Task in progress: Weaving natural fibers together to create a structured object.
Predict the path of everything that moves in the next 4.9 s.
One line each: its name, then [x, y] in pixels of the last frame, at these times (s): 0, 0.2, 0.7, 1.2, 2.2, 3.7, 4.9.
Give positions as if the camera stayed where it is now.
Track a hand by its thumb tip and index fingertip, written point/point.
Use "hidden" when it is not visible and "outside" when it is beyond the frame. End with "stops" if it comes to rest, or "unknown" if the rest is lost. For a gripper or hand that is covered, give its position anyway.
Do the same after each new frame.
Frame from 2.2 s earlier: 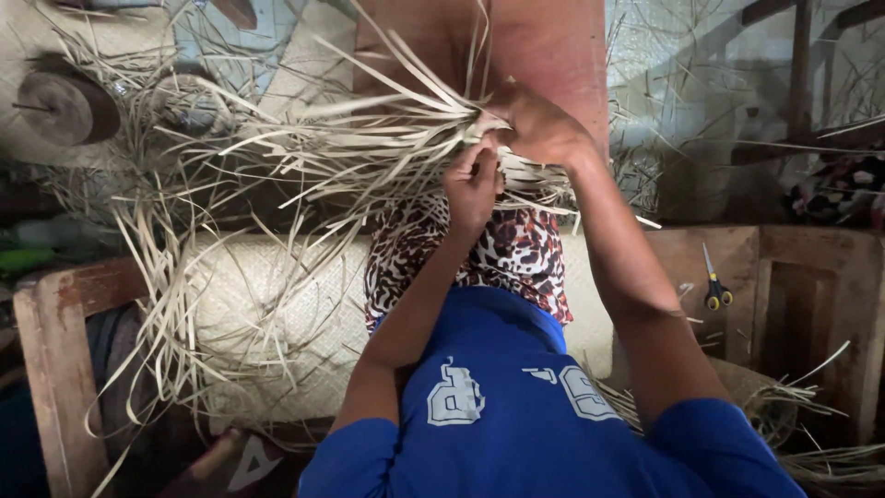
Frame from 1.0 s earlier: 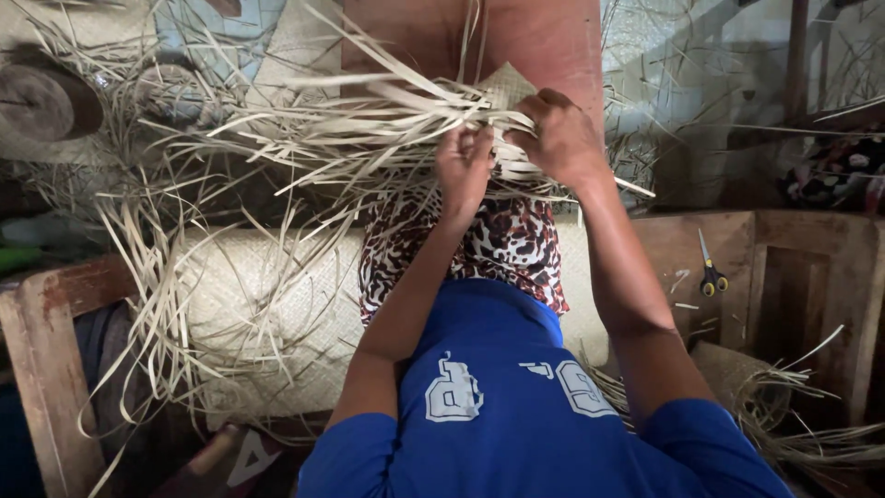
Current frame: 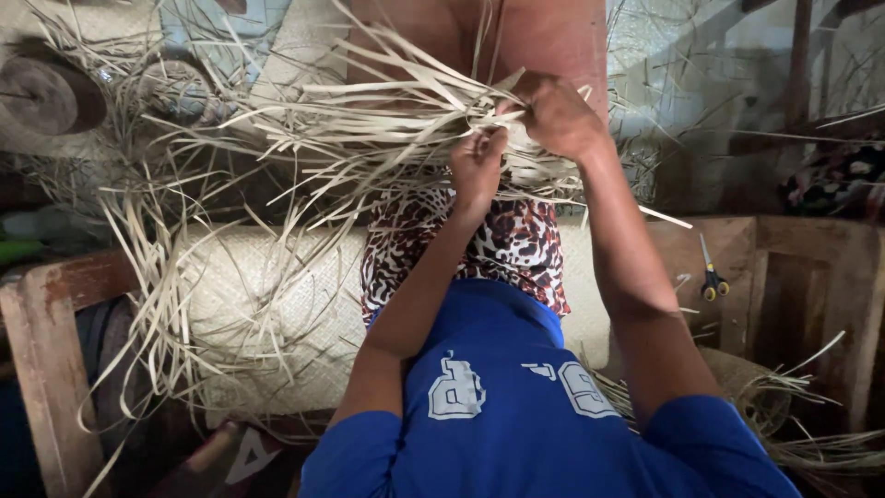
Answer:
partly woven straw piece with loose strips: [498, 127] [496, 126] [478, 135] [491, 133] [488, 139] [482, 140] [515, 122]
left hand: [505, 133]/[504, 142] [502, 141]/[507, 148] [464, 156]/[470, 161] [484, 149]/[484, 141] [486, 148]/[474, 128] [465, 155]/[463, 135] [518, 122]/[516, 115]
right hand: [527, 113]/[514, 124] [512, 122]/[496, 130] [496, 167]/[487, 154] [539, 161]/[508, 139] [503, 138]/[487, 130] [501, 167]/[503, 155] [572, 142]/[592, 125]

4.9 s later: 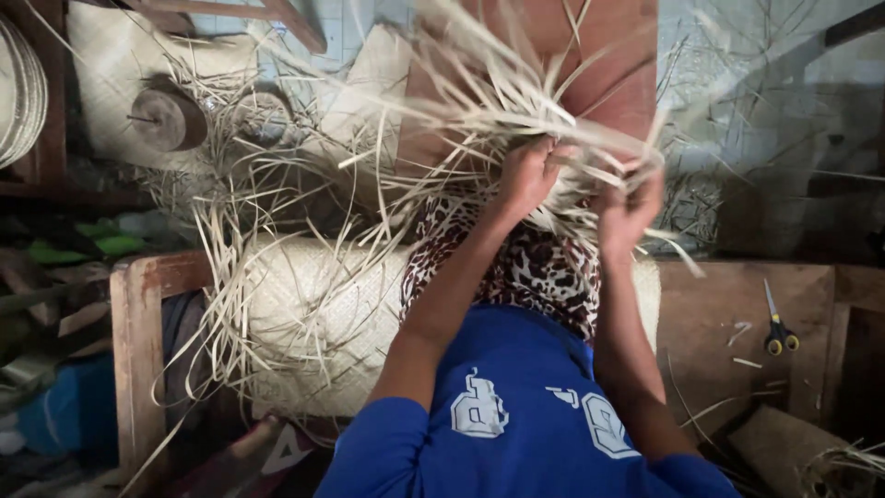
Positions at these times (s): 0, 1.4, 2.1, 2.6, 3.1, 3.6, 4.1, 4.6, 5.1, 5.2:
partly woven straw piece with loose strips: [556, 155] [554, 168] [553, 174] [555, 177] [541, 174] [540, 178] [545, 187] [541, 186] [548, 197] [552, 197]
left hand: [561, 155]/[559, 148] [570, 169]/[554, 128] [547, 170]/[539, 155] [548, 176]/[539, 159] [524, 151]/[520, 144] [543, 156]/[537, 155] [411, 97]/[426, 114] [519, 185]/[499, 197] [532, 209]/[532, 214] [531, 211]/[533, 215]
right hand: [611, 176]/[631, 160] [575, 107]/[560, 126] [563, 146]/[548, 143] [549, 162]/[542, 153] [544, 186]/[536, 184] [541, 218]/[562, 172] [540, 215]/[557, 160] [537, 224]/[545, 175] [537, 231]/[556, 192] [537, 231]/[556, 195]

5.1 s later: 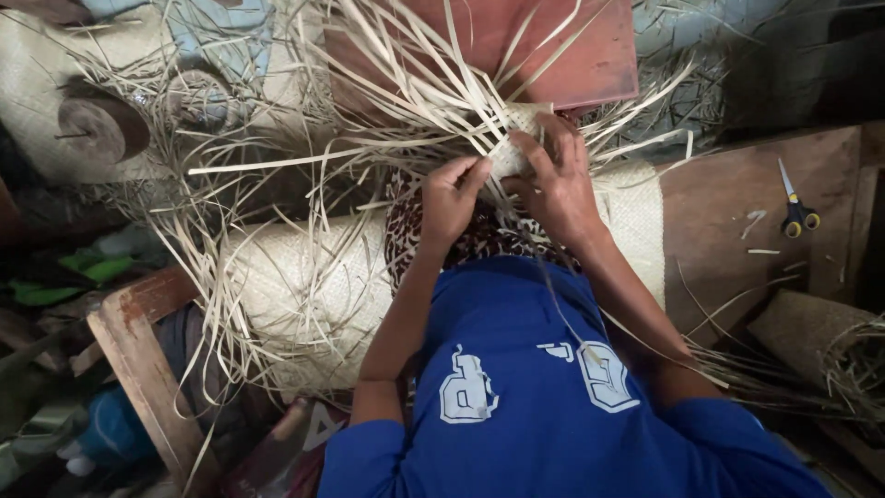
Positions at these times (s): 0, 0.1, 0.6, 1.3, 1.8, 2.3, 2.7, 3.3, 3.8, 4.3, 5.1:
partly woven straw piece with loose strips: [506, 141] [510, 140] [515, 148] [524, 141] [521, 143] [531, 137] [532, 139] [531, 141] [529, 139] [519, 150] [516, 148]
left hand: [490, 160]/[493, 164] [490, 162]/[493, 165] [498, 161]/[504, 159] [500, 167]/[504, 159] [480, 164]/[490, 160] [507, 153]/[507, 151] [510, 160]/[514, 156] [507, 156]/[511, 152] [507, 159]/[512, 151] [502, 167]/[506, 163] [499, 159]/[502, 154]
right hand: [502, 182]/[512, 135] [501, 183]/[513, 138] [511, 152]/[504, 150] [525, 178]/[524, 183] [525, 179]/[531, 186] [528, 181]/[532, 186] [532, 170]/[540, 169] [533, 176]/[539, 186] [526, 171]/[521, 173] [514, 156]/[518, 144] [513, 180]/[526, 171]

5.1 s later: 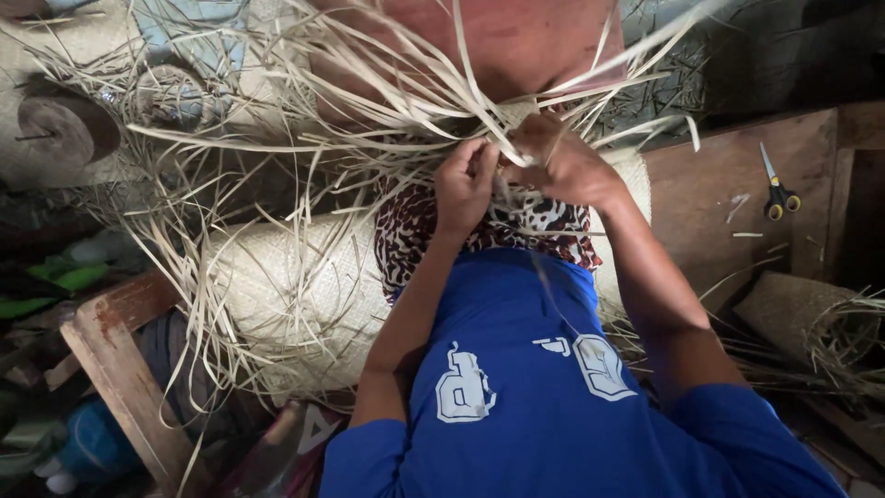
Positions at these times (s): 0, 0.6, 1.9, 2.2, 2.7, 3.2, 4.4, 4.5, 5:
partly woven straw piece with loose strips: [506, 136] [514, 136] [516, 141] [520, 141] [523, 145] [524, 146] [521, 141] [515, 141] [507, 143]
left hand: [488, 147]/[491, 142] [496, 138]/[500, 140] [497, 144]/[498, 154] [498, 141]/[496, 156] [502, 145]/[499, 162] [510, 156]/[503, 162] [511, 153]/[503, 152] [512, 154]/[509, 154] [513, 139]/[517, 158]
right hand: [504, 168]/[517, 158] [519, 157]/[543, 171] [512, 148]/[516, 137] [529, 163]/[535, 151] [527, 152]/[538, 177] [505, 138]/[497, 128] [509, 178]/[519, 175] [501, 152]/[516, 164] [504, 150]/[502, 111]

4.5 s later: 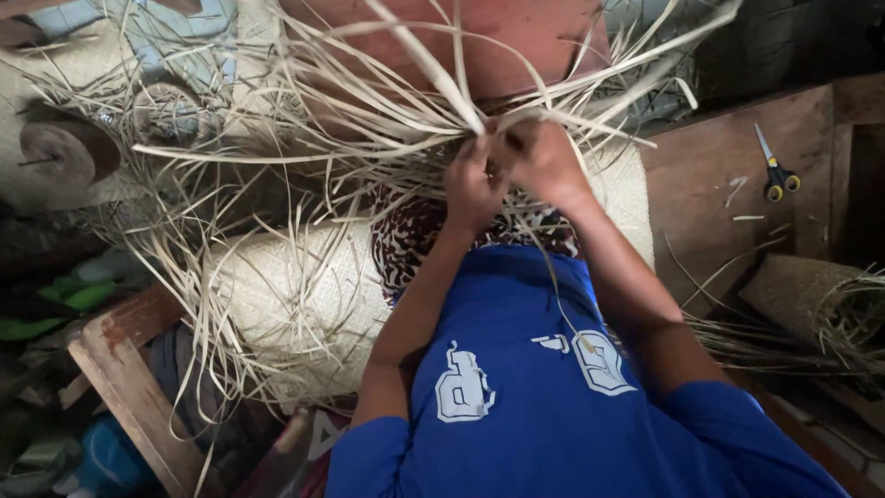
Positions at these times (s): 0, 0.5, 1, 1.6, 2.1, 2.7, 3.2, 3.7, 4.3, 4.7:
partly woven straw piece with loose strips: [501, 138] [493, 141] [496, 142] [499, 145] [500, 161] [494, 154] [483, 159] [490, 152] [499, 162] [493, 170]
left hand: [499, 152]/[497, 151] [499, 137]/[505, 155] [499, 138]/[493, 147] [493, 146]/[479, 143] [472, 156]/[465, 158] [468, 171]/[474, 179] [480, 177]/[486, 175] [478, 177]/[482, 171] [481, 179]/[488, 172] [473, 177]/[478, 172]
right hand: [485, 150]/[501, 161] [489, 147]/[485, 109] [498, 145]/[491, 137] [496, 138]/[489, 134] [465, 236]/[471, 235] [442, 264]/[435, 265] [476, 176]/[466, 174] [501, 189]/[495, 192] [492, 181]/[497, 186] [479, 173]/[475, 166]

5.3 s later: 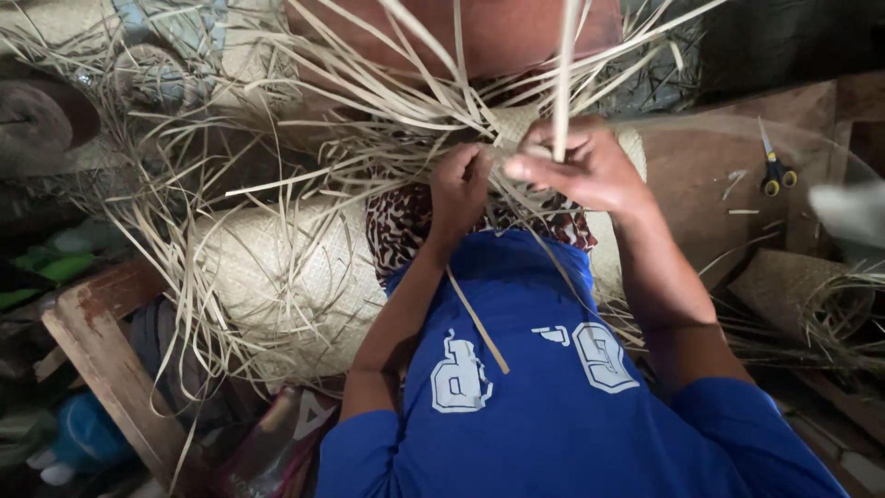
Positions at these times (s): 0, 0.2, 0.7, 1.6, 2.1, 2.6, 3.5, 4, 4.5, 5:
left hand: [485, 145]/[491, 156] [489, 148]/[490, 166] [503, 157]/[504, 165] [480, 150]/[490, 169] [492, 148]/[489, 180] [491, 149]/[486, 182] [478, 151]/[475, 146] [478, 151]/[481, 154] [483, 145]/[484, 156] [495, 145]/[484, 155]
right hand: [509, 178]/[518, 169] [507, 167]/[531, 158] [485, 150]/[489, 159] [500, 168]/[502, 150] [509, 167]/[534, 157] [467, 173]/[469, 165] [491, 143]/[495, 131] [468, 146]/[478, 130] [525, 164]/[556, 151] [527, 233]/[517, 176]

